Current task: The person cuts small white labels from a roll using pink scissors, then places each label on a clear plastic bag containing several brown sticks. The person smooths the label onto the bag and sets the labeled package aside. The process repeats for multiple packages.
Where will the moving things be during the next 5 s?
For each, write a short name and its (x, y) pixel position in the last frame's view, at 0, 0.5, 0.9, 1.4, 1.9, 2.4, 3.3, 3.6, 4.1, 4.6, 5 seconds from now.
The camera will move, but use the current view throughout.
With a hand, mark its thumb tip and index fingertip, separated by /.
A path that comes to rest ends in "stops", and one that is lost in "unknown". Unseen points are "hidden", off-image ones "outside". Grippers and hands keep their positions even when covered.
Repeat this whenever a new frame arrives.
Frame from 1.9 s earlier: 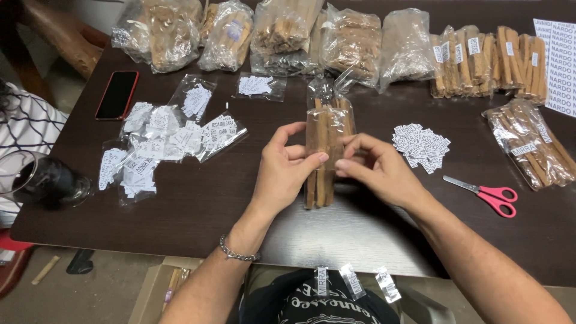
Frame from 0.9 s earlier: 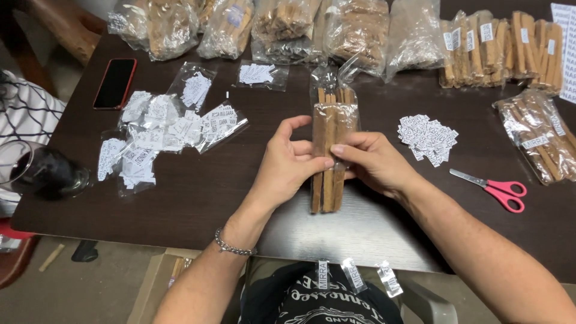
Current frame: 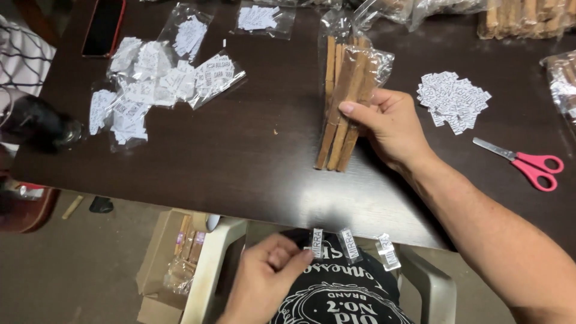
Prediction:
clear bag of brown sticks: (348, 110) (349, 121) (342, 130) (349, 130) (347, 129) (356, 124) (341, 114) (341, 113) (339, 109) (342, 109) (346, 112)
white MIRRA label: (317, 243) (334, 247) (352, 155) (351, 147) (349, 144) (349, 139) (337, 130) (338, 131) (333, 126) (339, 126) (340, 126)
left hand: (310, 253)/(298, 265) (322, 251)/(329, 258) (338, 143)/(327, 160) (337, 132)/(322, 152) (338, 131)/(319, 148) (334, 138)/(295, 125) (333, 129)/(327, 131) (331, 129)/(328, 131) (330, 138)/(319, 132) (335, 118)/(330, 127) (338, 126)/(333, 124)
right hand: (343, 107)/(343, 104) (337, 117)/(333, 109) (330, 126)/(341, 129) (328, 123)/(333, 123) (331, 123)/(336, 125) (332, 115)/(339, 117) (342, 126)/(350, 121) (341, 123)/(352, 126) (340, 120)/(349, 125) (343, 119)/(352, 122) (341, 119)/(350, 116)

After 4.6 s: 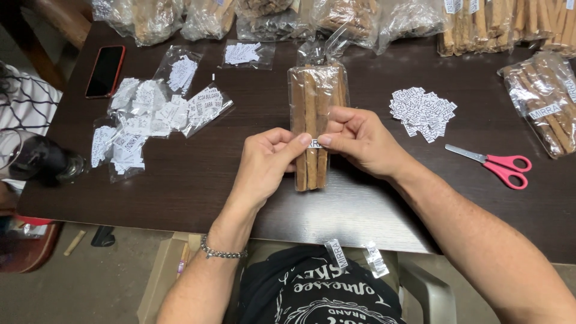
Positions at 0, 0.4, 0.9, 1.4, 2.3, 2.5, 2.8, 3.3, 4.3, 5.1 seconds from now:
clear bag of brown sticks: (311, 128) (316, 130) (314, 129) (483, 85) (574, 100) stops
clear bag of brown sticks: (328, 85) (328, 85) (328, 85) (328, 85) (311, 98) (313, 104) (314, 100) (300, 85) (299, 100) (298, 101)
white MIRRA label: (312, 143) (313, 143) (314, 143) (479, 94) outside stops
left hand: (310, 136)/(308, 145) (314, 143)/(311, 142) (310, 148)/(305, 141) (330, 206)/(323, 173) (310, 63)/(302, 68) (302, 65)/(302, 69) (306, 53)/(297, 63) (290, 31)/(287, 39) (321, 58)/(327, 51) (339, 131)/(339, 122)
right hand: (319, 137)/(327, 139) (318, 137)/(325, 133) (313, 148)/(312, 121) (491, 90)/(490, 65) (325, 147)/(316, 135) (340, 123)/(332, 114) (348, 112)/(343, 101) (356, 113)/(356, 90) (317, 135)/(308, 128) (320, 136)/(317, 116)

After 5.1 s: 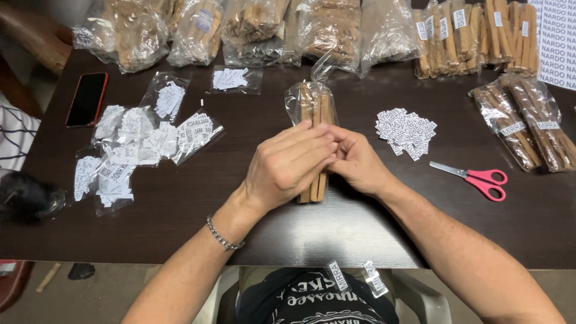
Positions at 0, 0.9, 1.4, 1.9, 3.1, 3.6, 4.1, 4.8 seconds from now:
clear bag of brown sticks: (311, 148) (310, 157) (310, 160) (308, 172) (306, 163) (309, 168) (314, 160) (322, 160)
left hand: (337, 159)/(336, 150) (304, 91)/(301, 89) (225, 17)/(230, 31) (305, 110)/(319, 102) (345, 190)/(322, 140) (336, 201)/(321, 171) (310, 156)/(295, 154) (324, 170)/(320, 164)
right hand: (315, 159)/(311, 140) (308, 167)/(301, 156) (310, 168)/(304, 165) (305, 180)/(297, 173) (307, 161)/(303, 154) (311, 146)/(311, 157) (313, 140)/(309, 147) (311, 150)/(316, 147)

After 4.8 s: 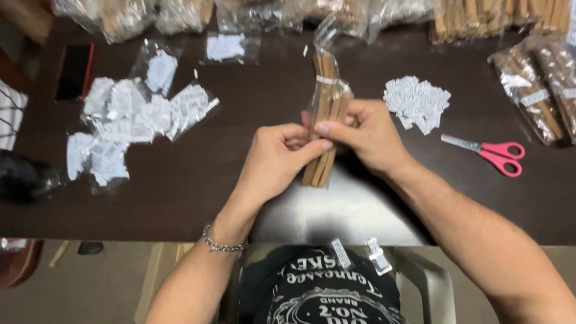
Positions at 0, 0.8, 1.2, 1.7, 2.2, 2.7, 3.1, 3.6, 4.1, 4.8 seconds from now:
clear bag of brown sticks: (326, 135) (329, 130) (331, 135) (331, 136) (331, 134) (332, 134) (335, 127) stops
white MIRRA label: (340, 253) (357, 271) (337, 174) (343, 154) (342, 149) (342, 148) (341, 147) (340, 145) (334, 142) (340, 143)
left hand: (328, 147)/(324, 141) (364, 281)/(353, 307) (327, 169)/(320, 167) (328, 132)/(314, 157) (328, 139)/(320, 144) (328, 135)/(322, 141) (351, 149)/(310, 135) (332, 144)/(318, 131) (337, 154)/(318, 120) (331, 136)/(328, 125)
right hand: (314, 125)/(320, 121) (321, 120)/(339, 130) (322, 129)/(315, 118) (323, 122)/(322, 117) (325, 117)/(323, 113) (322, 119)/(319, 116) (329, 117)/(330, 115) (327, 115)/(326, 113) stops

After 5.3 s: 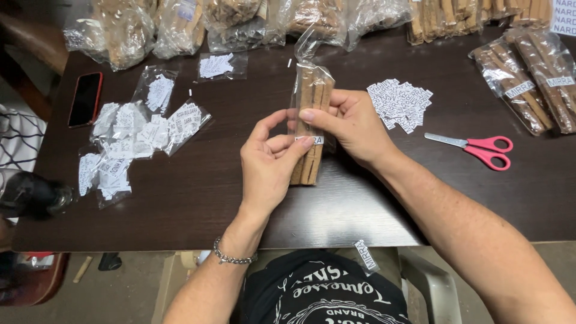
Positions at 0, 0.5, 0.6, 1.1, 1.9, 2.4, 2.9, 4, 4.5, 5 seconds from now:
clear bag of brown sticks: (310, 125) (300, 125) (298, 126) (292, 125) (286, 122) (284, 125) (285, 123) (509, 79) stops
clear bag of brown sticks: (307, 83) (307, 83) (307, 83) (307, 83) (307, 83) (307, 83) (307, 83) (307, 83) (297, 91) (306, 81)
white MIRRA label: (310, 140) (301, 136) (300, 137) (295, 136) (287, 135) (286, 139) (287, 136) (513, 78) stops
left hand: (311, 142)/(287, 111) (304, 150)/(286, 120) (297, 143)/(286, 121) (291, 136)/(282, 122) (294, 148)/(278, 111) (280, 130)/(278, 116) (289, 143)/(268, 115) (313, 103)/(284, 79) (301, 33)/(302, 32) (322, 32)/outside
right hand: (294, 112)/(296, 109) (296, 103)/(307, 119) (297, 105)/(307, 120) (290, 133)/(289, 114) (299, 129)/(288, 101) (296, 133)/(284, 105) (294, 141)/(285, 101) (398, 85)/(396, 71) (334, 85)/(348, 48) (314, 113)/(307, 103)

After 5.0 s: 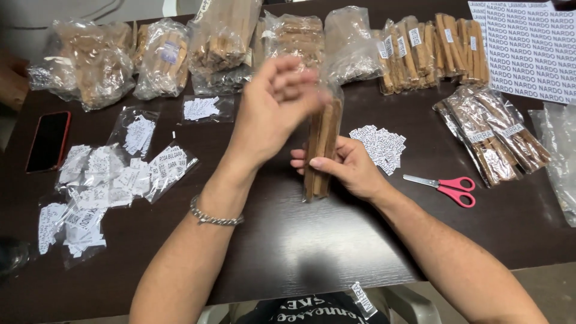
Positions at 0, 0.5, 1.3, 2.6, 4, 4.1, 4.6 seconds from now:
clear bag of brown sticks: (321, 148) (311, 164) (317, 171) (305, 175) (315, 168) stops
left hand: (328, 99)/(304, 62) (316, 96)/(319, 94) (335, 165)/(335, 147) (280, 109)/(275, 103) (312, 127)/(297, 103) (314, 118)/(302, 100) (269, 58)/(278, 50)
right hand: (312, 162)/(302, 151) (302, 171)/(294, 163) (314, 165)/(314, 161) (304, 178)/(295, 170) (308, 165)/(293, 154) (308, 165)/(293, 155) (310, 171)/(293, 166)

